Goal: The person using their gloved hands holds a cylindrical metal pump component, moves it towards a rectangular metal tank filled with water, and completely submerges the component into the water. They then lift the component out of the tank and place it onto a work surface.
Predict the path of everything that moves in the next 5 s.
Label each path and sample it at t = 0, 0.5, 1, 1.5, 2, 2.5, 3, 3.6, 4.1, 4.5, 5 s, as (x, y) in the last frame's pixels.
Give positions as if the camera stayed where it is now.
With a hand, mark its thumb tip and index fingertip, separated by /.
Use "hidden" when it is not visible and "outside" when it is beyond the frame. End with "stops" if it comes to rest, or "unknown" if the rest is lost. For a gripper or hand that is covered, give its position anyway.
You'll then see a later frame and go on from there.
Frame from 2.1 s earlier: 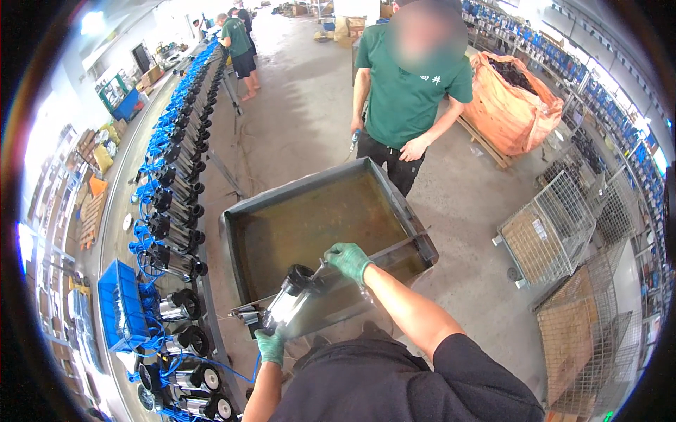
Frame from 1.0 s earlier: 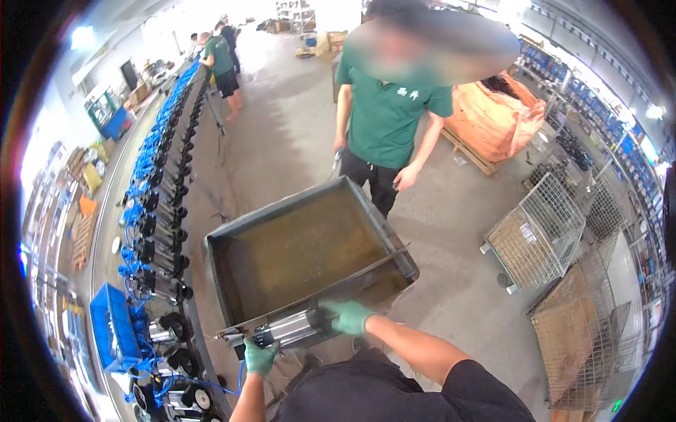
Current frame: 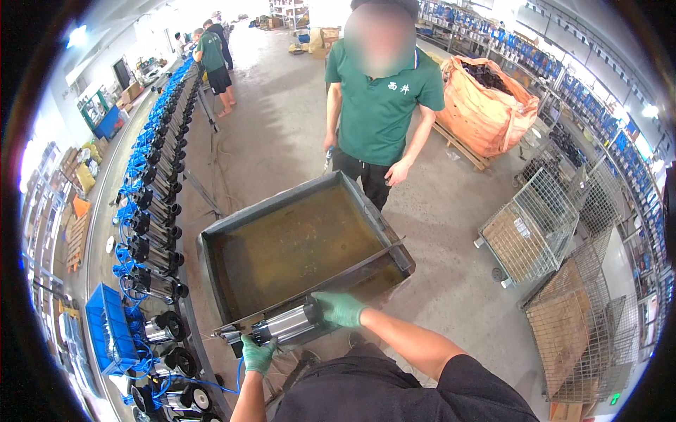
right hand: (325, 316)/(312, 294) (326, 318)/(314, 297) (406, 290)/(409, 281) (405, 254)/(406, 257) (400, 253)/(407, 250) (369, 301)/(370, 299) (354, 310)/(356, 308) (355, 307)/(358, 307) (330, 320)/(313, 295) (331, 329)/(316, 298) (329, 332)/(314, 305)

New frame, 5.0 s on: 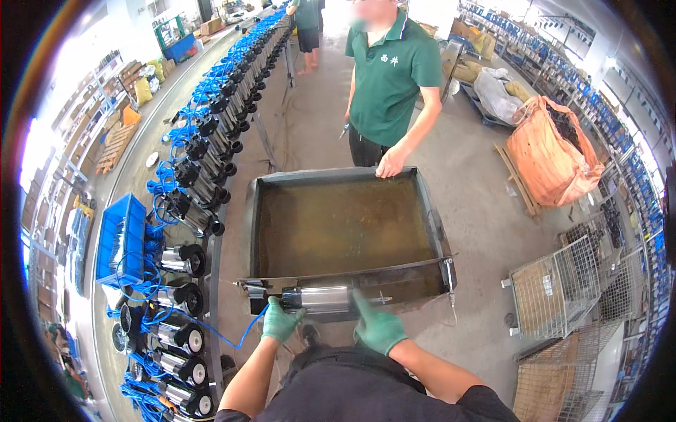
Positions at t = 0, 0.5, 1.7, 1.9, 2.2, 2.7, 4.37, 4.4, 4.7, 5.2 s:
T-handled metal test plug: (381, 300) (378, 298) (393, 290) (388, 292) (388, 291) (386, 293) (448, 274) (449, 273) (443, 272) (443, 272)
left hand: (305, 310)/(284, 299) (305, 309)/(285, 300) (305, 315)/(302, 286) (306, 315)/(300, 286) (308, 314)/(301, 285) (306, 311)/(300, 286) (301, 315)/(291, 290) (301, 315)/(292, 289) (293, 314)/(279, 295) (284, 386)/(279, 384)
right hand: (361, 320)/(360, 289) (373, 311)/(374, 302) (394, 295)/(399, 290) (388, 292)/(396, 297) (394, 286)/(392, 289) (389, 297)/(383, 290) (451, 280)/(454, 276) (449, 280)/(453, 276) (420, 286)/(425, 279) (350, 290)/(354, 282)

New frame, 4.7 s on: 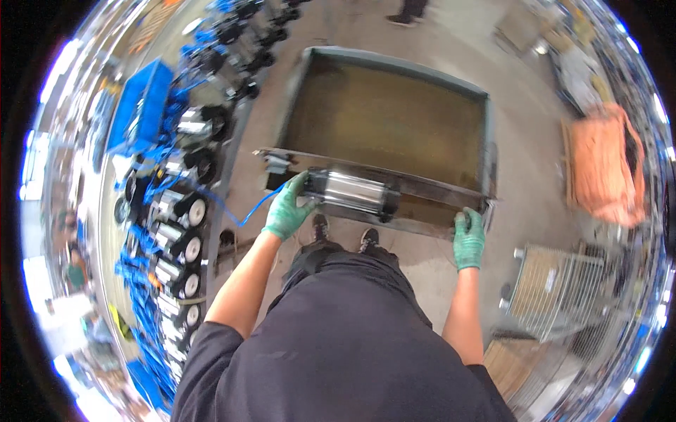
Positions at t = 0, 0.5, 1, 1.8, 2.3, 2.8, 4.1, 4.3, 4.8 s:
steel submersible pump with blue cable: (353, 192) (351, 191) (359, 187) (178, 198) (119, 256) (132, 255) (131, 249) stops
left hand: (312, 200)/(302, 176) (278, 277)/(274, 274) (258, 238)/(266, 234) (110, 282)/(112, 275) (232, 333)/(240, 320) (349, 348)/(352, 344) (318, 140)/(312, 141) (315, 142)/(308, 146) (312, 133)/(307, 136)
right hand: (455, 216)/(462, 211) (384, 192)/(391, 184) (397, 189)/(395, 187) (225, 186)/(218, 186) (107, 228)/(113, 221) (128, 233)/(125, 220) (442, 173)/(445, 171) (436, 168)/(439, 174) (435, 156)/(439, 167)

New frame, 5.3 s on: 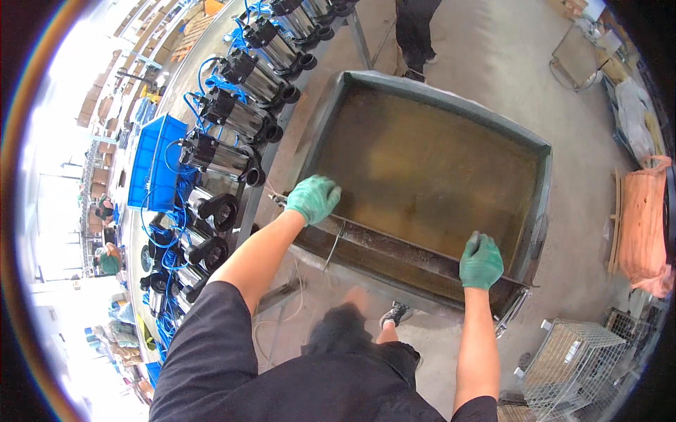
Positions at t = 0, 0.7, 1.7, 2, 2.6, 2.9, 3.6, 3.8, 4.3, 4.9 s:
rectangular metal water tank: (423, 190) (408, 177) (412, 164) (402, 162) (414, 164) (420, 157) (432, 164) (437, 165) (444, 169) (454, 164)
left hand: (337, 189)/(329, 191) (358, 181)/(349, 184) (378, 190)/(374, 191) (368, 192)/(363, 197) (360, 175)/(349, 179) (357, 157)/(345, 162) (356, 158)/(345, 163) (355, 157)/(344, 162) (346, 160)/(332, 163) (360, 150)/(353, 151)
right hand: (476, 234)/(477, 243) (500, 208)/(505, 214) (533, 215)/(530, 221) (519, 223)/(517, 242) (493, 232)/(498, 233) (485, 206)/(486, 222) (483, 203)/(484, 221) (482, 202)/(483, 219) (479, 201)/(479, 217) (500, 184)/(498, 200)

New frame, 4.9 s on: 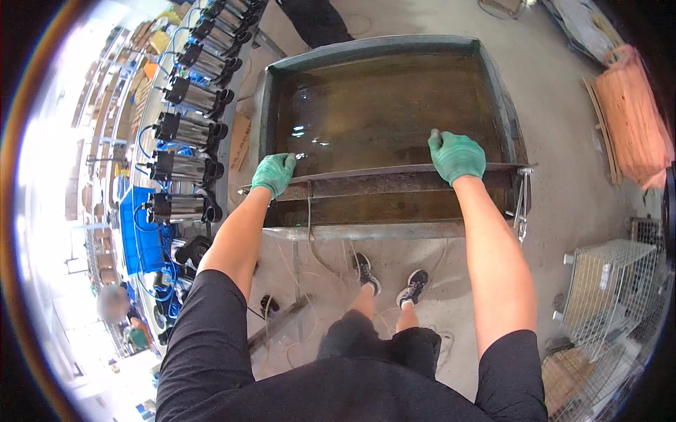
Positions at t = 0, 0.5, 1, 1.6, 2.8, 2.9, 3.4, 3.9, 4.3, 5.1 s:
rectangular metal water tank: (386, 132) (382, 136) (370, 124) (378, 137) (386, 128) stops
translucent yellowish air hoses: hidden hidden hidden (261, 281) (261, 281) (356, 262) (336, 275) (333, 286) (326, 309) (326, 286)
left hand: (293, 156)/(290, 159) (298, 152)/(293, 157) (303, 155)/(300, 161) (249, 278)/(259, 277) (369, 264)/(354, 259) (363, 265)/(349, 261) (340, 274)/(338, 274) (334, 290)/(335, 290) (329, 317)/(333, 318) (333, 291)/(325, 289)
right hand: (436, 131)/(446, 149) (438, 133)/(449, 148) (453, 137)/(463, 139) (463, 130)/(473, 131) (363, 289)/(365, 288) (363, 289)/(364, 288) (354, 295)/(355, 296) (355, 295)/(357, 296) (355, 286)/(358, 288) (348, 291)/(349, 289)

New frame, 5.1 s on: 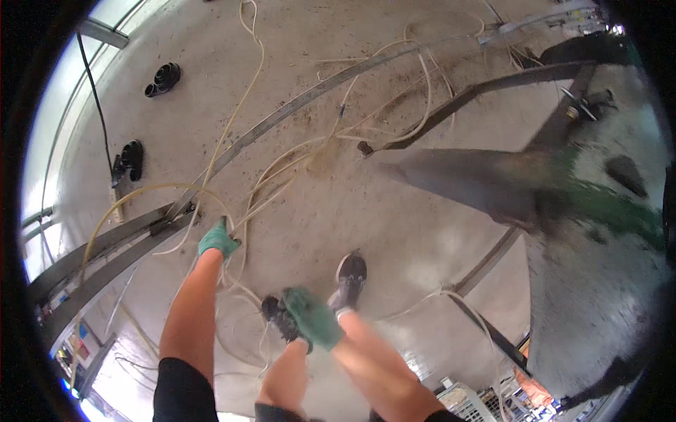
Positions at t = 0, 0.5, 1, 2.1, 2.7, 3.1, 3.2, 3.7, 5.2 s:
translucent yellowish air hoses: (235, 225) (177, 158) (209, 224) outside stops
left hand: (236, 239)/(226, 224) (175, 130)/(182, 142) (206, 219)/(188, 202) (173, 321)/(174, 300) outside/(400, 419) (384, 416)/(377, 409) (399, 411)/(392, 405) (493, 389)/(488, 387) (623, 171)/(618, 168)
right hand: (288, 301)/(286, 292) (387, 367)/(378, 363) (426, 382)/(417, 381) outside outside outside outside (611, 381)/(610, 377) (585, 118)/(581, 118)

